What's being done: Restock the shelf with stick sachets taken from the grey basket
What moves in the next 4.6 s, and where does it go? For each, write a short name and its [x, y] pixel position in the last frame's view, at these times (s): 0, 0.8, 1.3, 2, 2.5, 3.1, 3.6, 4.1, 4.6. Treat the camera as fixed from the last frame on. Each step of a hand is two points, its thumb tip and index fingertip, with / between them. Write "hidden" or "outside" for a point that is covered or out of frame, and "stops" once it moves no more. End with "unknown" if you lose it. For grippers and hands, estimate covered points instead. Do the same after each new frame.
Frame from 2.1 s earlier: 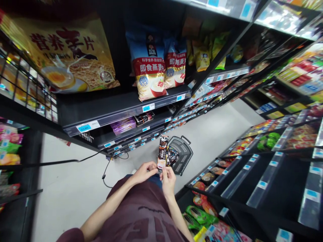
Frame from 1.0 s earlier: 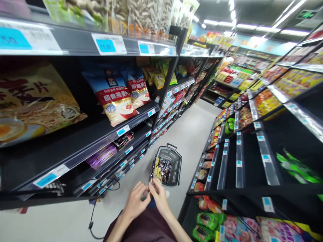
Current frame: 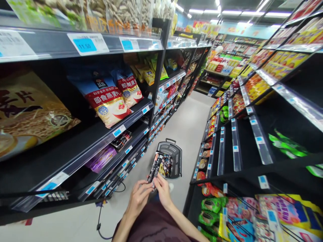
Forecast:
black coffee stick sachets: [154, 169] [159, 179] [157, 180] [155, 179] [155, 179] [151, 190] [157, 190] [165, 174] [165, 170]
left hand: [149, 191]/[154, 188] [140, 183]/[141, 177] [144, 183]/[142, 180] [141, 184]/[139, 180] [148, 189]/[150, 184] [148, 204]/[149, 191] [155, 200]/[155, 196] [163, 177]/[163, 175] [164, 172]/[164, 170]
right hand: [154, 179]/[150, 175] [153, 181]/[156, 173] [155, 179]/[154, 174] [152, 179]/[152, 173] [152, 182]/[155, 174] [149, 191]/[147, 195] [160, 183]/[160, 185] [172, 167]/[172, 167] [170, 174]/[171, 173]

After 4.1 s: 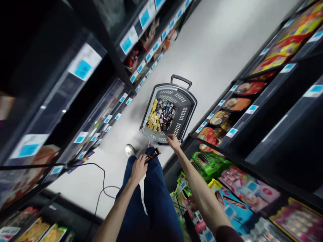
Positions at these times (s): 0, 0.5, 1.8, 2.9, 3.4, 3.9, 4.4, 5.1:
black coffee stick sachets: [151, 156] [156, 136] [156, 140] [155, 140] [143, 131] [139, 138] [121, 146] [111, 148]
black coffee stick sachet: hidden hidden hidden [169, 123] [168, 132] [150, 140] [128, 139] [116, 138]
left hand: [146, 162]/[148, 157] [153, 138]/[153, 135] [152, 138]/[154, 137] [151, 140]/[153, 139] [147, 130]/[148, 130] [135, 140]/[136, 134] [120, 149]/[122, 150] [112, 153]/[113, 151]
right hand: [167, 137]/[166, 136] [164, 130]/[165, 128] [160, 128]/[161, 126] [166, 126]/[168, 124] [165, 125]/[165, 127] [145, 133]/[150, 138] [123, 138]/[126, 139] [112, 141]/[115, 139]

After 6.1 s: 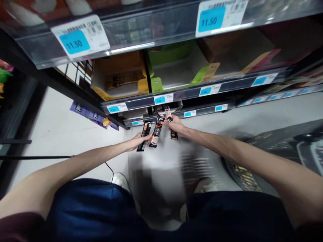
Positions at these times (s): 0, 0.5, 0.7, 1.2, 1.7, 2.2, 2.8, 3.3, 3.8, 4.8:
black coffee stick sachets: [152, 133] [152, 137] [154, 137] [156, 136] [155, 136] [154, 136] [147, 131] [145, 133] [141, 130] [149, 133]
black coffee stick sachet: [172, 124] [169, 129] [171, 128] [172, 127] [169, 129] [166, 129] [167, 129] [162, 122] [155, 128] [159, 130]
left hand: [153, 134]/[153, 139] [153, 130]/[159, 135] [152, 127]/[161, 135] [155, 132]/[154, 132] [155, 131]/[155, 130] [160, 137]/[157, 128] [152, 132]/[150, 126] [149, 131]/[150, 129] [145, 127]/[145, 124] [151, 134]/[155, 125]
right hand: [161, 123]/[166, 120] [158, 128]/[162, 125] [160, 128]/[164, 125] [161, 125]/[166, 123] [158, 126]/[164, 125] [158, 124]/[160, 124] [160, 121]/[161, 121] [165, 116]/[170, 115] [159, 133]/[160, 127] [156, 127]/[157, 125]

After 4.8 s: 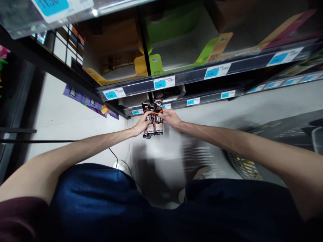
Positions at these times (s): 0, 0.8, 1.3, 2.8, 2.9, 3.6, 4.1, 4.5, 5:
black coffee stick sachets: [148, 121] [148, 120] [151, 121] [153, 121] [153, 121] [153, 121] [153, 120] [152, 119] [156, 122]
black coffee stick sachet: [158, 117] [165, 118] [168, 117] [170, 119] [171, 119] [170, 119] [168, 120] [166, 115] [166, 120]
left hand: [151, 122]/[155, 113] [151, 121]/[152, 109] [157, 124]/[147, 103] [156, 116]/[156, 113] [155, 114]/[156, 115] [151, 111]/[157, 117] [148, 114]/[156, 115] [155, 117]/[153, 113] [156, 113]/[157, 114]
right hand: [155, 114]/[156, 113] [162, 100]/[154, 116] [154, 116]/[160, 116] [157, 109]/[158, 116] [158, 108]/[157, 115] [157, 108]/[158, 113] [161, 120]/[161, 115] [155, 120]/[158, 116] [151, 124]/[157, 121]

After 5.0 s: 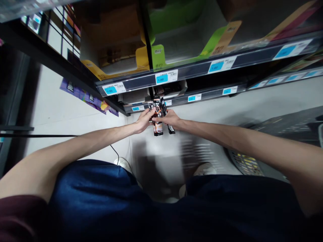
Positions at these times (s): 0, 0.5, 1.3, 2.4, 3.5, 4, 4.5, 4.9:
black coffee stick sachets: [157, 118] [153, 115] [154, 115] [154, 124] [159, 93] [157, 93] [156, 92] [163, 88]
black coffee stick sachet: [168, 116] [159, 116] [156, 117] [154, 124] [160, 95] hidden hidden hidden
left hand: [157, 108]/[158, 110] [154, 111]/[152, 108] [154, 113]/[153, 110] [155, 116]/[156, 119] [152, 107]/[156, 98] [152, 105]/[156, 95] [151, 113]/[157, 104] [170, 127]/[173, 123]
right hand: [152, 121]/[158, 118] [154, 115]/[153, 111] [155, 122]/[155, 114] [148, 129]/[144, 129] [162, 95]/[154, 90] [157, 83]/[150, 88] [160, 90]/[158, 89] [171, 107]/[167, 108]

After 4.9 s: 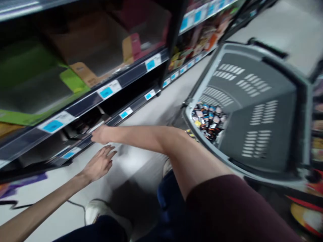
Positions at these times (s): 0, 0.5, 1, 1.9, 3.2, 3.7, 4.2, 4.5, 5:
handful of black stick sachets: hidden hidden hidden [229, 122] [226, 123] [216, 125] [195, 128] [163, 133] [107, 142]
left hand: [112, 161]/[117, 153] [124, 167]/[128, 163] unknown
right hand: [104, 140]/[101, 143] [130, 123]/[130, 124] [215, 94]/[220, 98] [223, 124]/[226, 123] [220, 123]/[222, 124] unknown

